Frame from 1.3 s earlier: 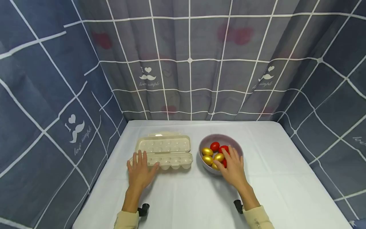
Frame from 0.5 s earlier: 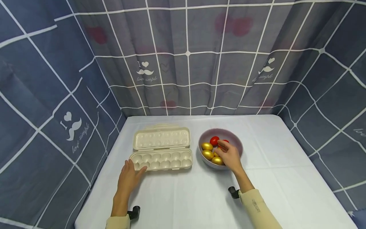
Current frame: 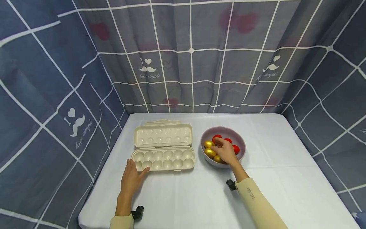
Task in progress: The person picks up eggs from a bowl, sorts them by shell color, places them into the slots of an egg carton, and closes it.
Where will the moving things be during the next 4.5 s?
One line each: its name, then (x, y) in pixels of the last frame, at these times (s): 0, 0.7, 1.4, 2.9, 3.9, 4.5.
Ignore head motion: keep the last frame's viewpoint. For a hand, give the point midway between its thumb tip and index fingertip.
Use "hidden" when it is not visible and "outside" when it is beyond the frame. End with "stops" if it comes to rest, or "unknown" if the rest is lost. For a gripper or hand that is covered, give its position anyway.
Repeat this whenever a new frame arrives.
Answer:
gold egg: (209, 144) (207, 143) (208, 141) (163, 151) (157, 155) (157, 154)
right hand: (211, 144) (204, 144) (205, 141) (159, 153) (155, 157) (160, 150)

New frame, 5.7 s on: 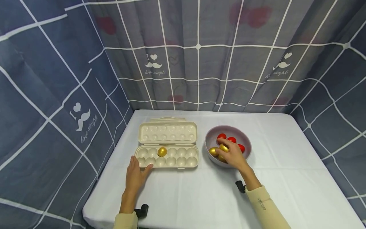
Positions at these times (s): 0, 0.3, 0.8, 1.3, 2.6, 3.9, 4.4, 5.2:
gold egg: (214, 151) (214, 151) (213, 150) (212, 150) (214, 145) (172, 150) stops
right hand: (215, 146) (215, 148) (212, 149) (209, 151) (213, 145) (169, 150) (169, 150) (177, 141)

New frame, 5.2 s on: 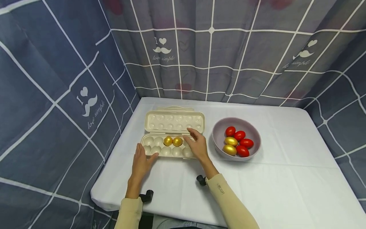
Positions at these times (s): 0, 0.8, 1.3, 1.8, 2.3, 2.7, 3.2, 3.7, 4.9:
gold egg: (231, 141) (231, 141) (231, 141) (226, 139) (220, 141) (219, 139) (221, 139) (224, 133) (198, 136)
right hand: (184, 133) (221, 135) (229, 138) (228, 136) (221, 139) (217, 141) (220, 140) (223, 134) (196, 137)

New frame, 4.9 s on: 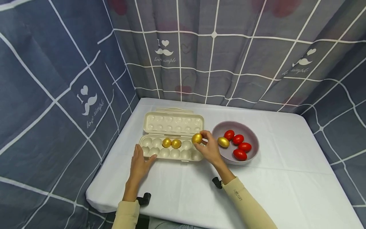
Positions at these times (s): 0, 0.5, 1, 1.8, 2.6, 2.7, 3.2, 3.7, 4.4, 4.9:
gold egg: (197, 139) (189, 144) stops
right hand: (196, 140) (186, 145) (185, 147) (188, 141) (207, 137) (210, 138) (227, 142) (223, 139) (217, 138) (215, 141)

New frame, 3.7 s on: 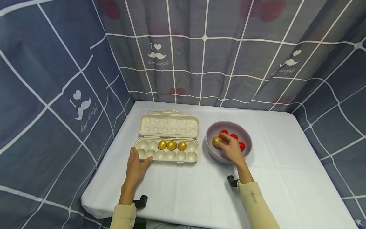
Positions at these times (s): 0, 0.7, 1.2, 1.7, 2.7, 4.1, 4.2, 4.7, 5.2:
gold egg: (217, 142) (213, 141) (212, 142) (212, 142) (206, 134) (191, 145) stops
right hand: (217, 139) (211, 138) (209, 141) (211, 140) (204, 135) (189, 147) (189, 147) (188, 145) (190, 142)

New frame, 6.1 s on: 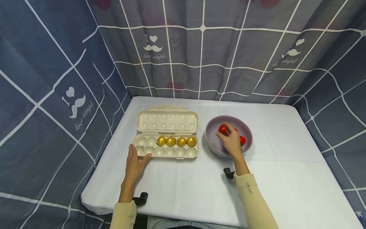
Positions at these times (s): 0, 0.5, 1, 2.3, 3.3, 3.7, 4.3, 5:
red egg: (223, 129) (223, 129) (214, 131) (213, 134) (190, 135) (169, 148) (161, 149) (159, 150)
right hand: (220, 128) (221, 128) (215, 132) (212, 135) (188, 135) (166, 149) (157, 152) (158, 152)

